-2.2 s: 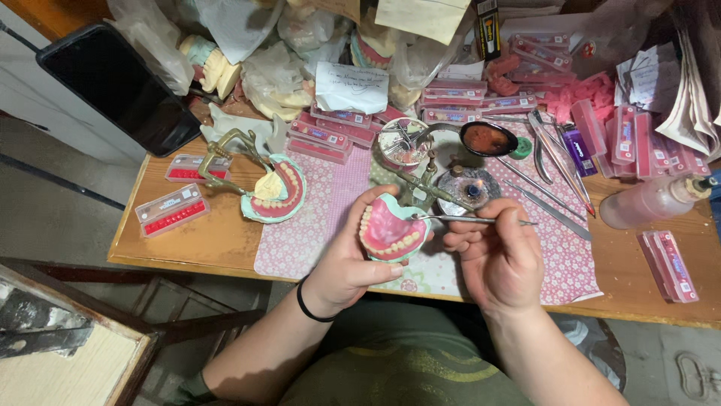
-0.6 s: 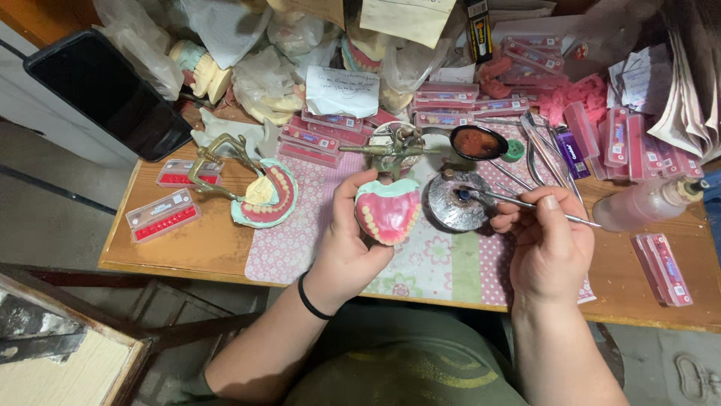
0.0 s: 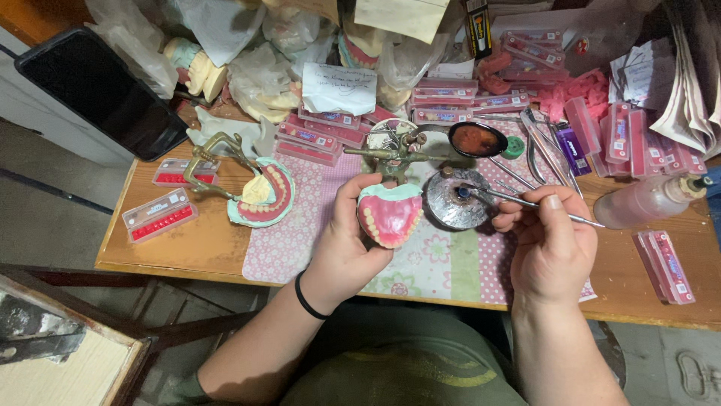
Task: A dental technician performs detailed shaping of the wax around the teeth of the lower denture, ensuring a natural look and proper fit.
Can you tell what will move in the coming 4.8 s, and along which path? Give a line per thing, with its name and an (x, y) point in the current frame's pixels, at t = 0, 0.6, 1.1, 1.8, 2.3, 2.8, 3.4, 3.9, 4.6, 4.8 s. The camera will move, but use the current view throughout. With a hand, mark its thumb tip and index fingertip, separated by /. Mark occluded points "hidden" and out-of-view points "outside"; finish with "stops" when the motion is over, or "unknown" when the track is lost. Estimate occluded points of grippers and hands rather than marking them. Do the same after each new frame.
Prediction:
metal wax carving tool: (532, 205) (531, 205) (521, 228) (489, 233) (497, 238) (502, 236) (494, 236) (499, 236) (501, 237) (485, 241)
left hand: (387, 246)/(377, 179) (391, 247)/(378, 183) (393, 251)/(386, 186) (389, 254)/(381, 189) (388, 251)/(375, 187) (391, 252)/(375, 189) (392, 255)/(375, 188) (395, 255)/(379, 189) (399, 260)/(381, 187) (393, 257)/(377, 186)
right hand: (548, 197)/(531, 200) (547, 197)/(529, 200) (531, 224)/(509, 219) (506, 240)/(482, 229) (509, 242)/(486, 233) (519, 237)/(493, 231) (504, 243)/(483, 232) (518, 245)/(495, 232) (518, 245)/(495, 233) (499, 254)/(480, 238)

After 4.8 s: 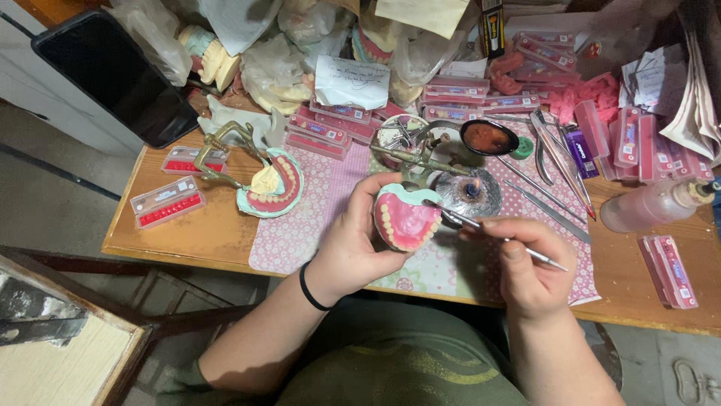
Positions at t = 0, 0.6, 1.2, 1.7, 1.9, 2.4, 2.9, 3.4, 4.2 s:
upper wax denture on cast with metal hinge arm: (407, 217) (407, 216) (404, 212) (396, 202) (391, 198) (389, 197) (388, 197) (381, 196) (389, 251)
metal wax carving tool: (496, 236) (490, 244) (584, 189) (595, 195) (585, 256) (517, 255) (566, 223) (530, 209) (540, 223)
left hand: (401, 250)/(388, 178) (398, 248)/(388, 180) (412, 246)/(394, 175) (412, 238)/(382, 166) (407, 235)/(375, 162) (406, 237)/(371, 160) (407, 235)/(372, 161) (398, 235)/(363, 159) (382, 293)/(395, 200)
right hand: (509, 249)/(490, 233) (499, 256)/(481, 241) (588, 181)/(580, 175) (607, 203)/(587, 191) (591, 253)/(555, 247) (547, 247)/(509, 260) (565, 256)/(565, 218) (543, 224)/(535, 212) (475, 229)/(451, 166)

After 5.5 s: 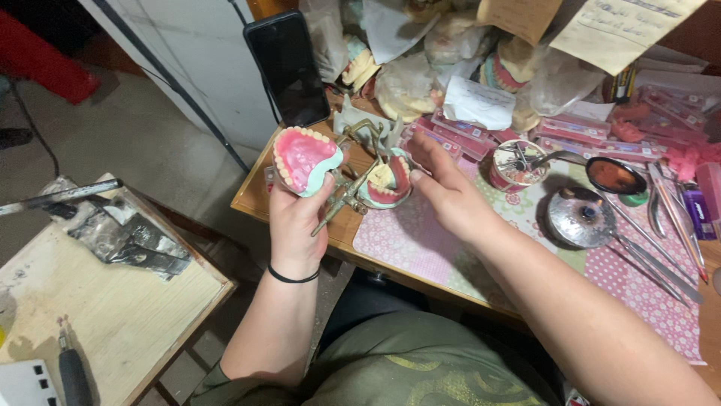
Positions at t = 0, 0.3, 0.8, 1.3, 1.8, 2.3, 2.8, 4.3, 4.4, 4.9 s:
upper wax denture on cast with metal hinge arm: (306, 161) (317, 162) (333, 165) (379, 174) (472, 194) (455, 148) (467, 157) (398, 149) (404, 153) (416, 165)
lower wax denture on cast with brass articulator frame: (382, 178) (383, 181) (394, 201) (442, 242) (456, 249) (465, 243) (468, 253) (491, 234) (499, 235) (531, 227)
left hand: (341, 170)/(308, 144) (349, 174)/(322, 142) (367, 179)/(351, 149) (410, 196)/(388, 156) (481, 196)/(503, 157) (476, 176)/(480, 124) (484, 191)/(484, 142) (415, 173)/(386, 128) (424, 180)/(394, 132) (420, 192)/(383, 136)
right hand: (415, 175)/(416, 132) (415, 174)/(416, 134) (415, 166)/(408, 151) (448, 193)/(438, 197) (481, 187)/(456, 211) (495, 180)/(471, 192) (528, 169)/(477, 184) (534, 172)/(514, 196) (544, 179)/(527, 197) (600, 178)/(563, 186)

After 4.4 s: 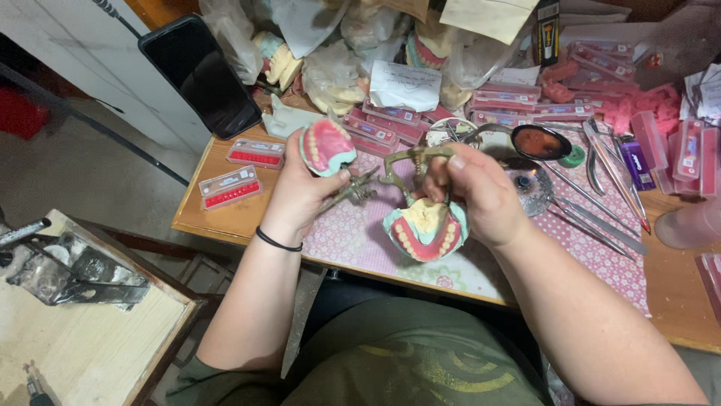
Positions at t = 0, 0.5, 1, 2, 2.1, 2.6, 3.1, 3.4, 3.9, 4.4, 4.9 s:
upper wax denture on cast with metal hinge arm: (328, 149) (341, 159) (339, 165) stops
lower wax denture on cast with brass articulator frame: (426, 220) (447, 210) (459, 223) (481, 201) (480, 200) (474, 206) (471, 202) (471, 204) (468, 203) (455, 197) (459, 185)
plastic alcohol torch bottle with pink liquid: (689, 223) (689, 223) (689, 223) outside outside (536, 241) (524, 259) (543, 238) (538, 251) (545, 245) (535, 241)
left hand: (352, 174)/(316, 128) (351, 186)/(303, 135) (449, 270)/(429, 158) (477, 248)/(469, 167) (473, 247)/(468, 166) (461, 249)/(461, 160) (458, 248)/(460, 157) (457, 250)/(461, 159) (461, 248)/(454, 155) (452, 251)/(431, 162) (449, 237)/(431, 179)
right hand: (450, 159)/(441, 179) (488, 154)/(461, 165) (514, 169)/(484, 169) (704, 245)/outside (693, 243)/outside (504, 264)/(554, 222) (503, 280)/(539, 242) (518, 252)/(560, 221) (518, 270)/(559, 230) (522, 262)/(570, 226) (510, 256)/(561, 219)

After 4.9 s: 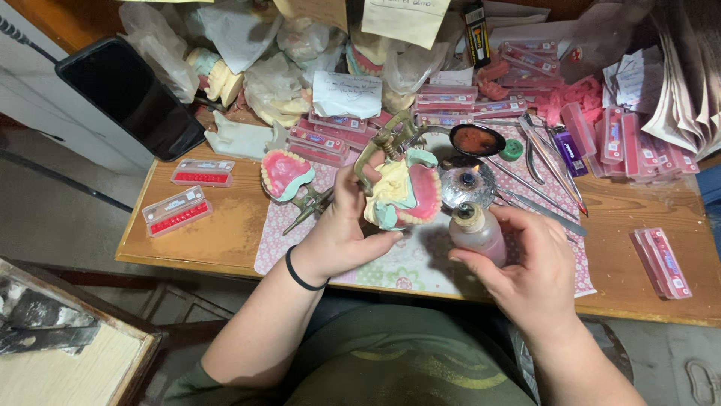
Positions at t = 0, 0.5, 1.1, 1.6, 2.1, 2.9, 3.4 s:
lower wax denture on cast with brass articulator frame: (401, 187) (398, 191) (397, 190) (395, 200) (388, 197) stops
plastic alcohol torch bottle with pink liquid: (477, 235) (475, 236) (475, 233) (468, 230) (469, 226) (457, 232) (431, 243)
left hand: (397, 239)/(373, 184) (402, 235)/(365, 149) (395, 233)/(352, 136) (399, 227)/(367, 171) (387, 234)/(359, 174) (373, 227)/(358, 181) (367, 225)/(358, 181)
right hand: (456, 252)/(496, 210) (455, 258)/(493, 214) (457, 259)/(495, 211) (450, 251)/(489, 208) (451, 249)/(490, 206) (442, 251)/(473, 211) (418, 266)/(447, 224)

